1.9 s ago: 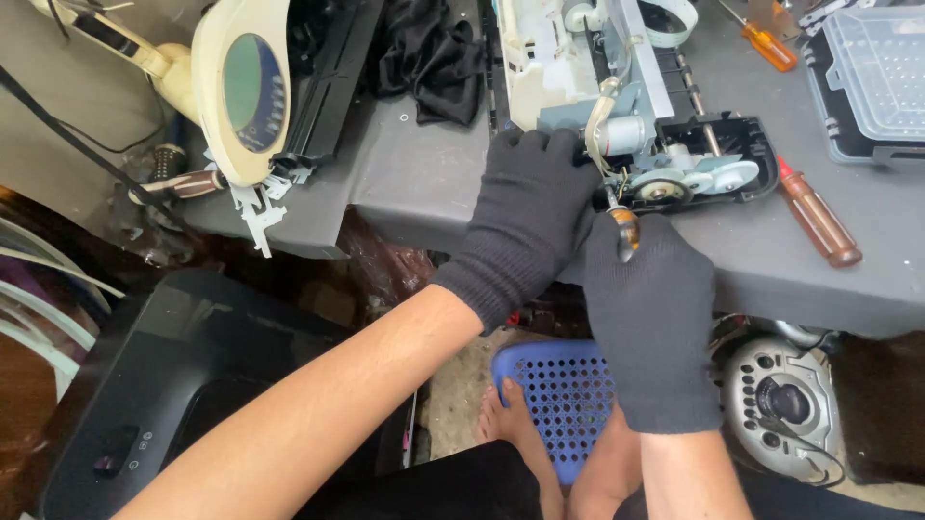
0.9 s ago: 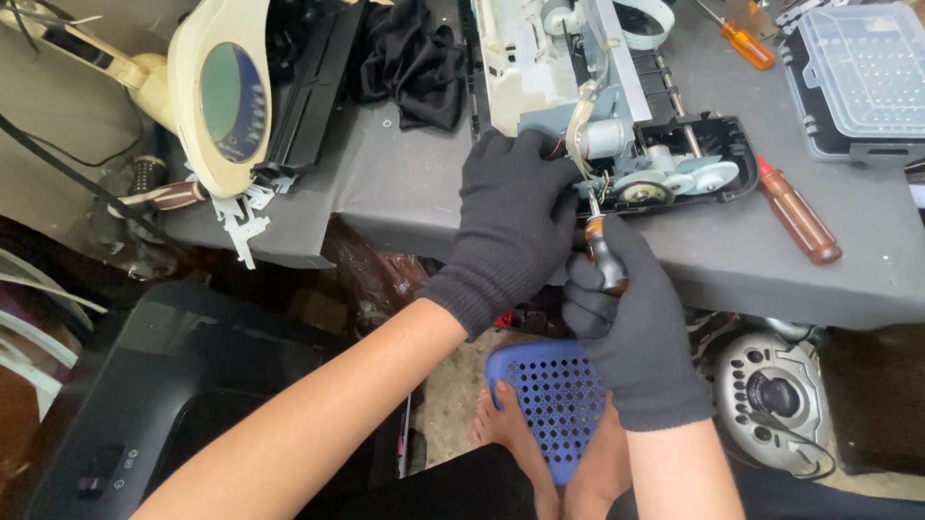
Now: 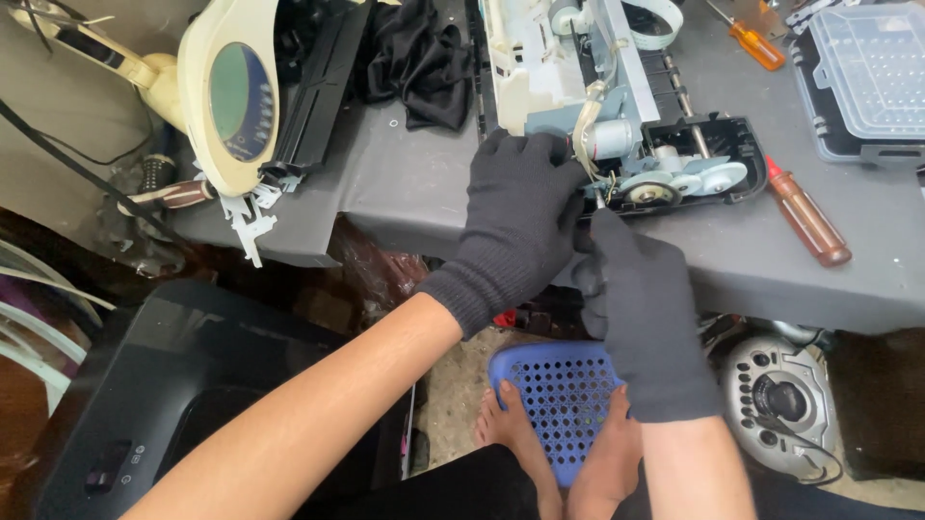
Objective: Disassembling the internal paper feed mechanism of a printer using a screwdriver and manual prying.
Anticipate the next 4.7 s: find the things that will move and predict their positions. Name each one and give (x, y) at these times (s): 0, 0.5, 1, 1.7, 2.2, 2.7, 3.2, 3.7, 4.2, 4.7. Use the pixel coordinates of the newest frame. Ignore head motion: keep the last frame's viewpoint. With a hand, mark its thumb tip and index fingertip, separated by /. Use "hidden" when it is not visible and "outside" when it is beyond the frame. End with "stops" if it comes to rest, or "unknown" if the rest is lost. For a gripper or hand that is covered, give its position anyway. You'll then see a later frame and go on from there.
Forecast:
stubby orange and black screwdriver: (601, 211) (607, 233) (611, 234) (624, 231) (718, 111) (728, 53) (687, 73) (679, 70) (678, 73) (679, 80)
printer paper feed mechanism: (585, 69) (581, 59) (587, 58) (591, 51) (578, 46) (586, 39) (580, 35) (578, 40) (574, 46) (573, 50)
left hand: (581, 195)/(580, 181) (582, 194)/(581, 182) (577, 198)/(573, 187) (579, 198)/(577, 184) (586, 196)/(580, 178) (594, 211)/(567, 197) (538, 105)/(520, 43) (540, 70)/(546, 87) (534, 84)/(544, 87) (538, 85)/(544, 88)
right hand: (598, 211)/(584, 253) (595, 228)/(587, 251) (613, 228)/(604, 255) (621, 239)/(623, 231) (704, 106)/(707, 93) (718, 52)/(727, 80) (662, 58)/(667, 74) (657, 73)/(671, 76) (665, 72)/(670, 72) (667, 70)/(670, 71)

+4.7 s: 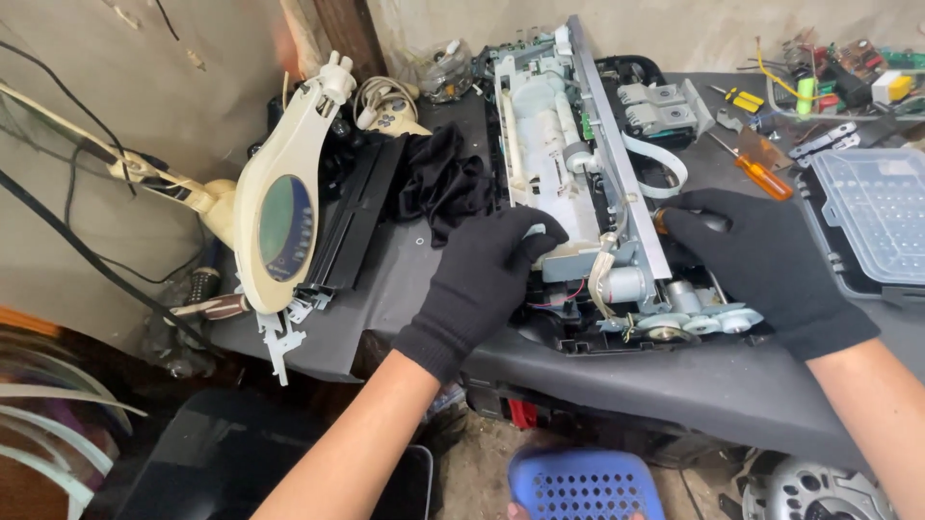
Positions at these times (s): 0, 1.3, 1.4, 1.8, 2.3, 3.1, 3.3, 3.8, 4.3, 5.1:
left hand: (550, 234)/(555, 235) (581, 249)/(563, 253) (572, 251)/(564, 255) (582, 252)/(564, 252) (562, 259)/(561, 261) (578, 249)/(561, 258) (578, 248)/(559, 259) (578, 248)/(559, 261) (569, 251)/(559, 265) (482, 226)/(486, 226)

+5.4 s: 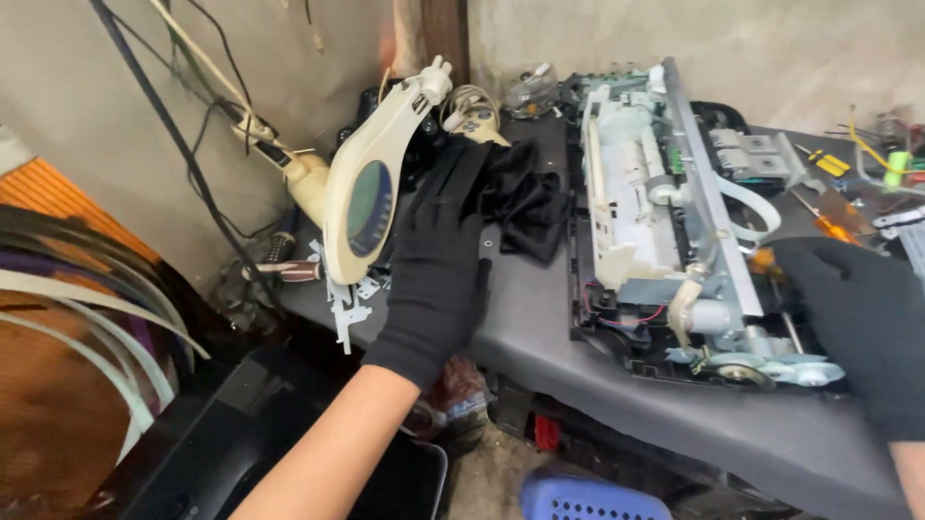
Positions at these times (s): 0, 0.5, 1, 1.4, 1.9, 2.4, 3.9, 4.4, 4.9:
stubby orange and black screwdriver: (769, 261) (590, 284) (464, 271) (454, 284) (453, 291) (457, 293) (496, 307) (648, 385) (692, 411)
printer paper feed mechanism: (672, 231) (666, 211) stops
cream magnifying lamp: (364, 207) (355, 208) (387, 184) (384, 207) stops
long gray metal bracket: (344, 315) (344, 315) (344, 315) (296, 264) (336, 279) (323, 293) (328, 273) stops
left hand: (485, 255)/(472, 220) (349, 242)/(324, 230) (392, 259)/(370, 257) (361, 288)/(319, 247) (343, 301)/(322, 281) (331, 319)/(296, 300) (438, 334)/(424, 293) (641, 398)/(627, 337) (625, 352)/(621, 343)
right hand: (783, 251)/(772, 252) (588, 290)/(590, 261) (467, 272)/(467, 268) (458, 281)/(461, 282) (455, 287)/(458, 287) (458, 290)/(459, 288) (503, 307)/(488, 295) (644, 389)/(626, 369) (682, 414)/(659, 407)

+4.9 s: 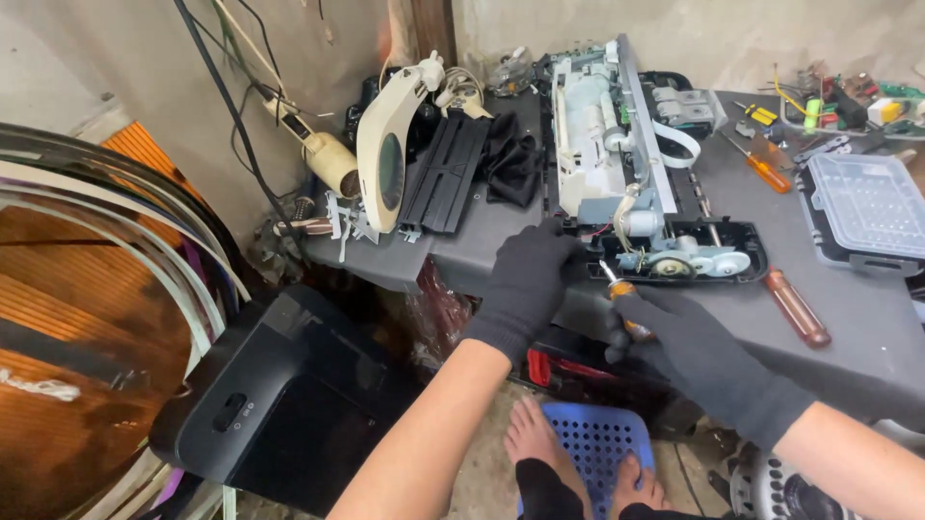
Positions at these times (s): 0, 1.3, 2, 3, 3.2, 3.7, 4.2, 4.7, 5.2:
stubby orange and black screwdriver: (623, 295) (640, 307) (631, 299) (629, 295) (636, 302) (639, 303) (639, 301) (631, 296) (641, 315)
printer paper feed mechanism: (619, 162) (619, 162) (626, 174) (626, 174) (630, 176) (634, 180) (638, 183) (640, 184) (635, 173)
left hand: (578, 265)/(576, 260) (594, 295)/(596, 252) (610, 258)/(611, 241) (614, 276)/(611, 245) (614, 272)/(611, 244) (617, 270)/(609, 246) (610, 273)/(612, 251) (609, 286)/(612, 250) (616, 278)/(616, 242)
right hand: (614, 295)/(601, 298) (626, 299)/(621, 327) (624, 299)/(616, 320) (627, 289)/(623, 315) (636, 293)/(626, 310) (643, 297)/(630, 314) (645, 290)/(627, 314) (628, 315)/(623, 312) (621, 335)/(623, 319)

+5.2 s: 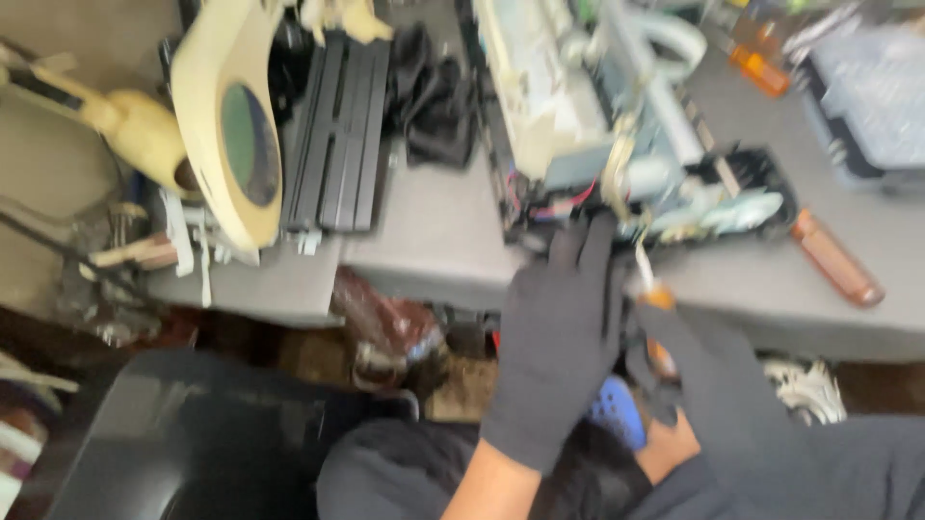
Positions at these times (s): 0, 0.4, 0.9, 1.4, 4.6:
stubby orange and black screwdriver: (656, 311) (905, 210) (853, 188) (860, 191) (777, 166)
printer paper feed mechanism: (600, 94) (626, 62) (632, 59) (624, 57) (618, 51)
left hand: (621, 269)/(612, 213) (631, 247)/(626, 213) (623, 225)/(622, 218) (623, 222)/(624, 212) (632, 247)/(632, 246)
right hand: (634, 344)/(630, 317) (841, 223)/(838, 262) (788, 198)/(790, 204) (787, 201)/(786, 205) (754, 187)/(763, 180)

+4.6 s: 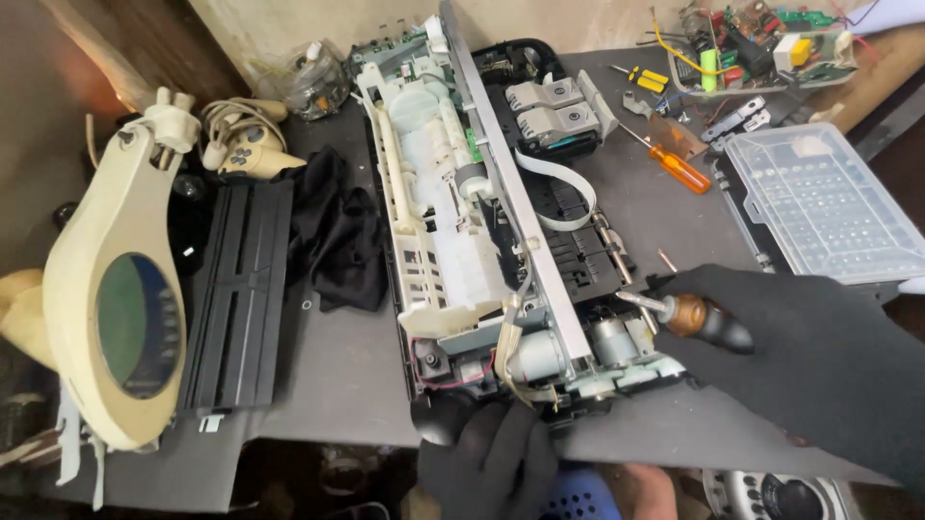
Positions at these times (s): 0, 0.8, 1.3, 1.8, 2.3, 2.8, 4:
stubby orange and black screwdriver: (691, 316) (664, 422) (628, 454) (545, 483) (567, 485) (563, 500) (574, 499)
printer paper feed mechanism: (491, 231) (516, 270) (496, 280) (482, 274) (481, 267) (497, 251) (492, 255)
left hand: (543, 429)/(540, 431) (536, 458)/(541, 437) (534, 461)/(504, 462) (523, 437)/(523, 438) (523, 435)/(518, 422) (528, 429)/(507, 417) (530, 428)/(511, 413)
right hand: (669, 342)/(681, 327) (647, 460)/(697, 456) (678, 513)/(674, 486) (526, 509)/outside (538, 479)/outside (536, 505)/outside (555, 487)/outside

